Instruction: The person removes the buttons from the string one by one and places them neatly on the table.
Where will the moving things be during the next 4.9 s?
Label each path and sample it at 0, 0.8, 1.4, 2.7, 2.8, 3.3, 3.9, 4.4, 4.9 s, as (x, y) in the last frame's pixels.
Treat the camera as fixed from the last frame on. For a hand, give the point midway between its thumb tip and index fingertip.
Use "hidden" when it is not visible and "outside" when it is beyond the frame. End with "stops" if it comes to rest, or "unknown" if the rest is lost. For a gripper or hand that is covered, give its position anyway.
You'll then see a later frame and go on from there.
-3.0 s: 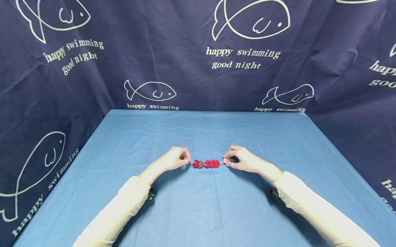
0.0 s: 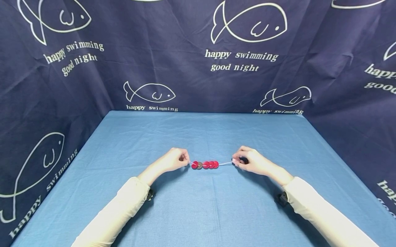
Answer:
pink button: (235, 161) (236, 161) (237, 161) (243, 160) (243, 160) (245, 160) (248, 160) (251, 160) (254, 160)
right hand: (238, 162) (240, 161) (242, 161) (248, 161) (248, 161) (250, 161) (253, 160) (255, 161) (257, 161)

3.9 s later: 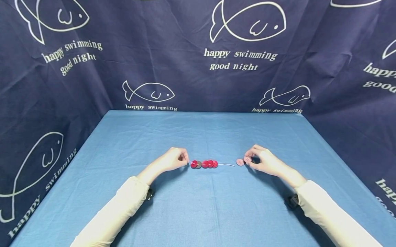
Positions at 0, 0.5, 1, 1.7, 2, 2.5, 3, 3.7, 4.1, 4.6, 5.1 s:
pink button: (247, 159) (250, 159) (253, 159) stops

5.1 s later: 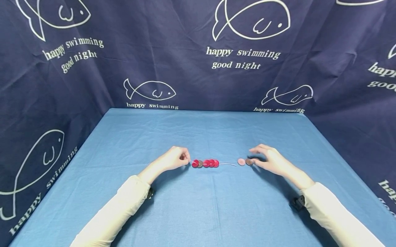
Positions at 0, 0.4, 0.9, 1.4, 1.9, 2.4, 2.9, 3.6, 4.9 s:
right hand: (256, 156) (251, 155) (244, 155) (236, 155) (231, 157) (227, 157) (223, 157) (219, 158) (216, 167)

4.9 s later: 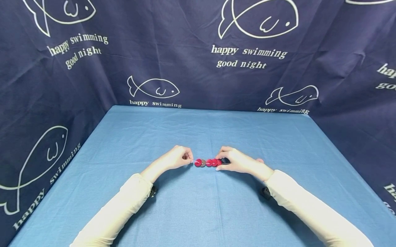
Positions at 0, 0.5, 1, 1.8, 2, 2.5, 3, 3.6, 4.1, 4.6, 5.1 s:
red button: (219, 163) (219, 162) (220, 161) (221, 160) (223, 160) (226, 160) (227, 160) (229, 159) (230, 159) stops
right hand: (220, 167) (220, 166) (220, 164) (223, 161) (225, 161) (228, 161) (229, 162) (230, 161) (233, 161) stops

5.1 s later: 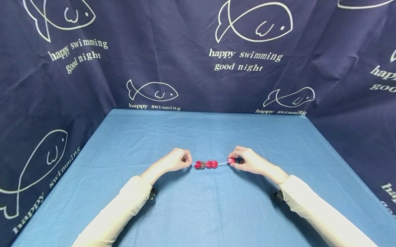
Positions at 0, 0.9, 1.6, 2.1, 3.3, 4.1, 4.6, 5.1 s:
red button: (231, 161) (234, 161) (237, 160) (240, 160) (245, 161) (248, 160) (250, 160) (254, 160)
right hand: (234, 163) (236, 162) (239, 162) (243, 162) (248, 162) (252, 162) (255, 161) (258, 160)

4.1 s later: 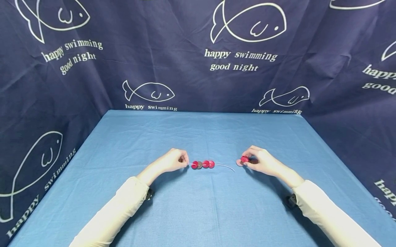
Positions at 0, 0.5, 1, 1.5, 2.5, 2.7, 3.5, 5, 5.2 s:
red button: (244, 159) (247, 159) (250, 159) (253, 158) (262, 156) (263, 157) (263, 159) stops
right hand: (248, 161) (251, 160) (254, 159) (257, 159) (265, 157) (266, 158) (267, 159) (266, 163) (266, 163)

